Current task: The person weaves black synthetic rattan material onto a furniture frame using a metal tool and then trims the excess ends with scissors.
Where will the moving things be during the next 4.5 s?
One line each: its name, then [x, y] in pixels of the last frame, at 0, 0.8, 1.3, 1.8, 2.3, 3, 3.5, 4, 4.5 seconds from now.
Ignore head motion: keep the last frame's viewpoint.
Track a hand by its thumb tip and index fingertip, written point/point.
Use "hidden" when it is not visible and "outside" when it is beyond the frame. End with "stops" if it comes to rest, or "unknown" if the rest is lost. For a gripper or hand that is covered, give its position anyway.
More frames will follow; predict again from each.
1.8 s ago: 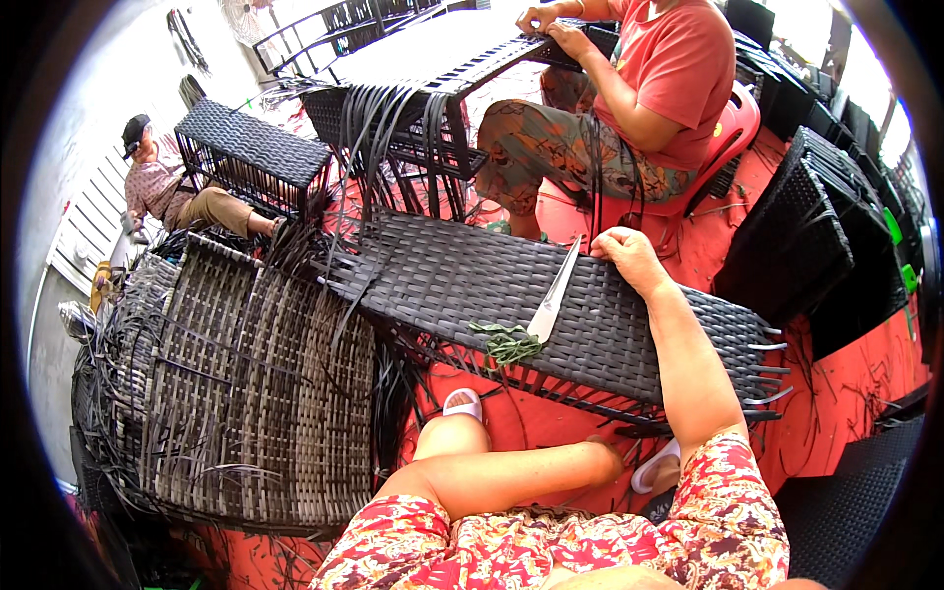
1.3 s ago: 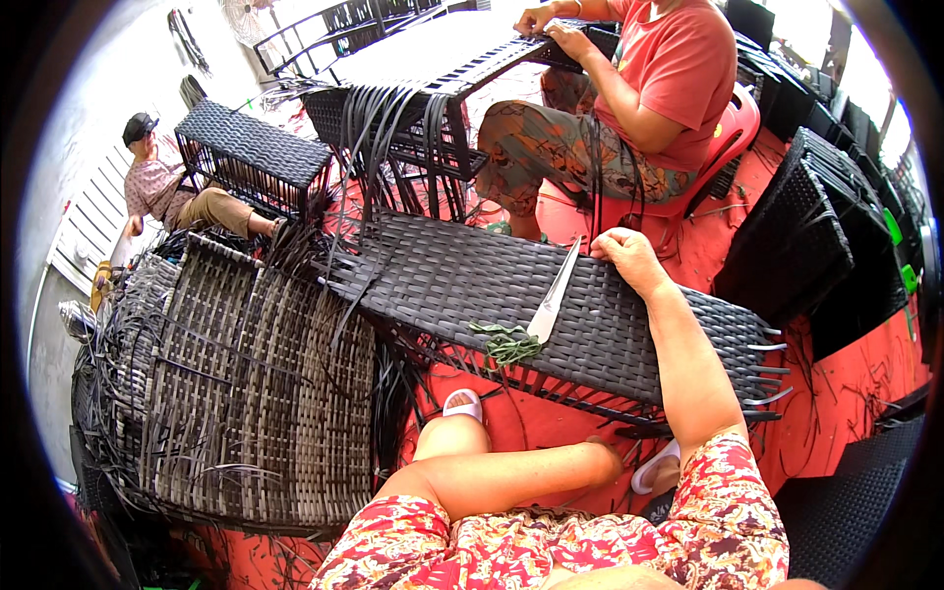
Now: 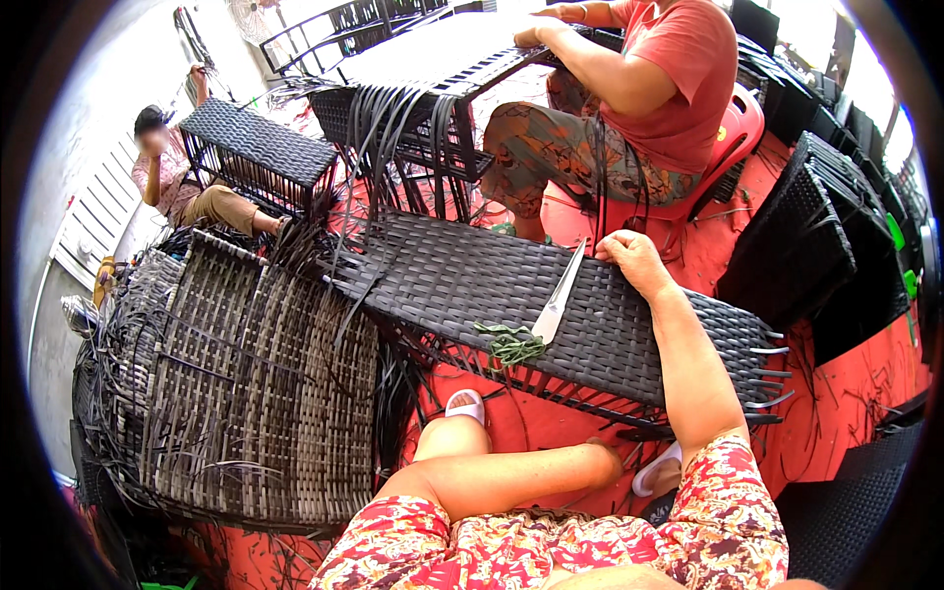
left hand: [638, 455]/[642, 439] [635, 454]/[642, 441] [636, 457]/[642, 444] [634, 458]/[639, 446] [630, 459]/[636, 449] [626, 461]/[632, 453] [640, 463]/[644, 457] [648, 463]/[651, 459] [600, 481]/[600, 478]

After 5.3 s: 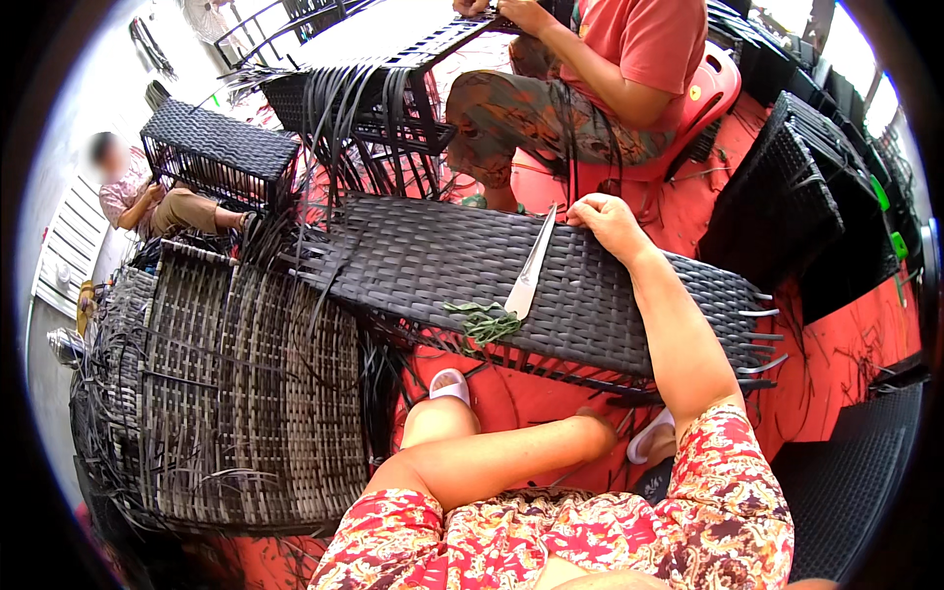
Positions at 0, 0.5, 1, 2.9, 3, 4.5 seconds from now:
left hand: [600, 449]/[607, 443] [591, 454]/[594, 445] [595, 454]/[608, 439] [616, 436]/[632, 418] [618, 434]/[633, 417] [622, 428]/[635, 415]

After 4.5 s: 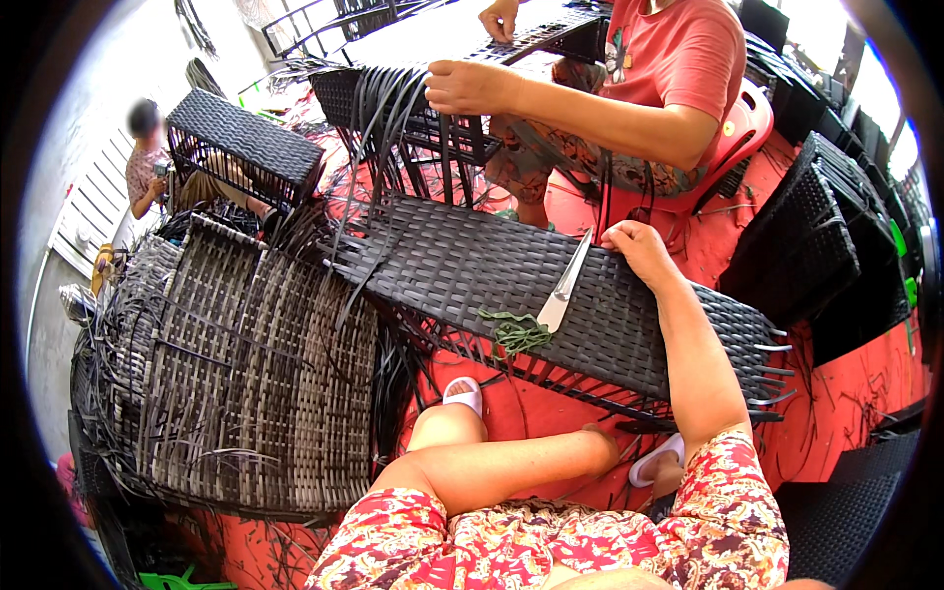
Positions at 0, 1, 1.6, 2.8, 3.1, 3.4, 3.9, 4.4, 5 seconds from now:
left hand: [630, 450]/[644, 439] [594, 475]/[609, 461] [631, 451]/[643, 437] [612, 461]/[631, 441] [620, 459]/[639, 441] [613, 466]/[633, 443] [617, 467]/[633, 451] [627, 462]/[645, 445] [619, 465]/[637, 442]

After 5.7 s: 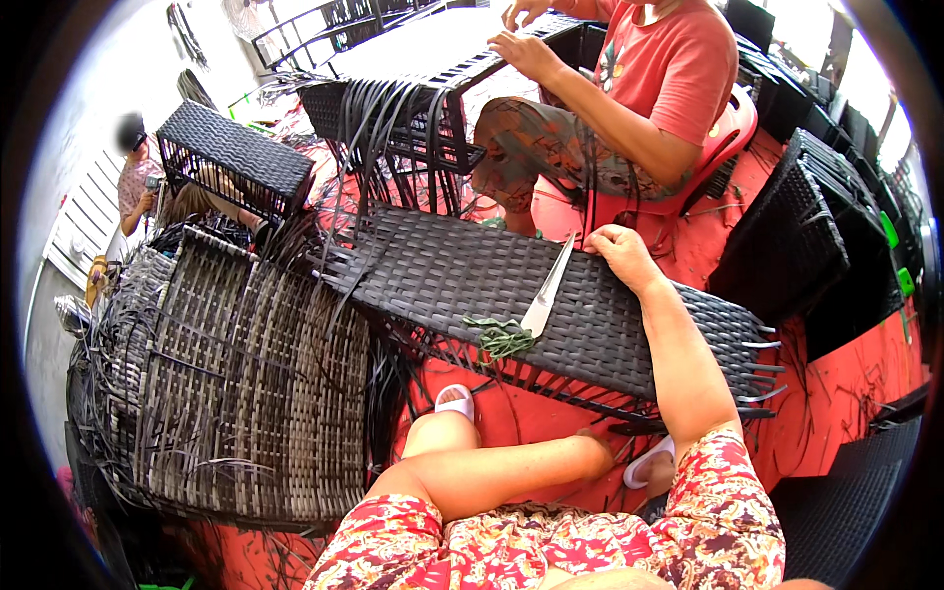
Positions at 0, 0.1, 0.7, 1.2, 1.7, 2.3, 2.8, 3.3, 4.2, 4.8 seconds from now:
left hand: [612, 458]/[634, 435] [612, 460]/[636, 438] [586, 479]/[604, 466] [586, 477]/[610, 462] [586, 479]/[612, 465] [596, 470]/[614, 458] [594, 477]/[609, 466] [619, 458]/[630, 443] [627, 458]/[642, 443] [623, 460]/[642, 444]

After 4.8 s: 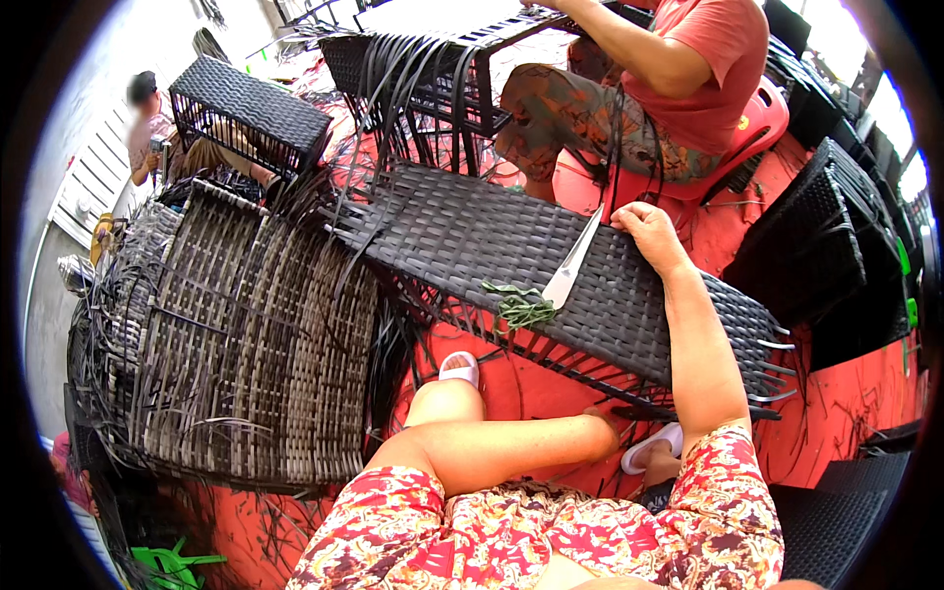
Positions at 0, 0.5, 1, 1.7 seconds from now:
left hand: [625, 445]/[645, 430] [616, 444]/[639, 429] [607, 452]/[635, 434] [582, 462]/[598, 451]

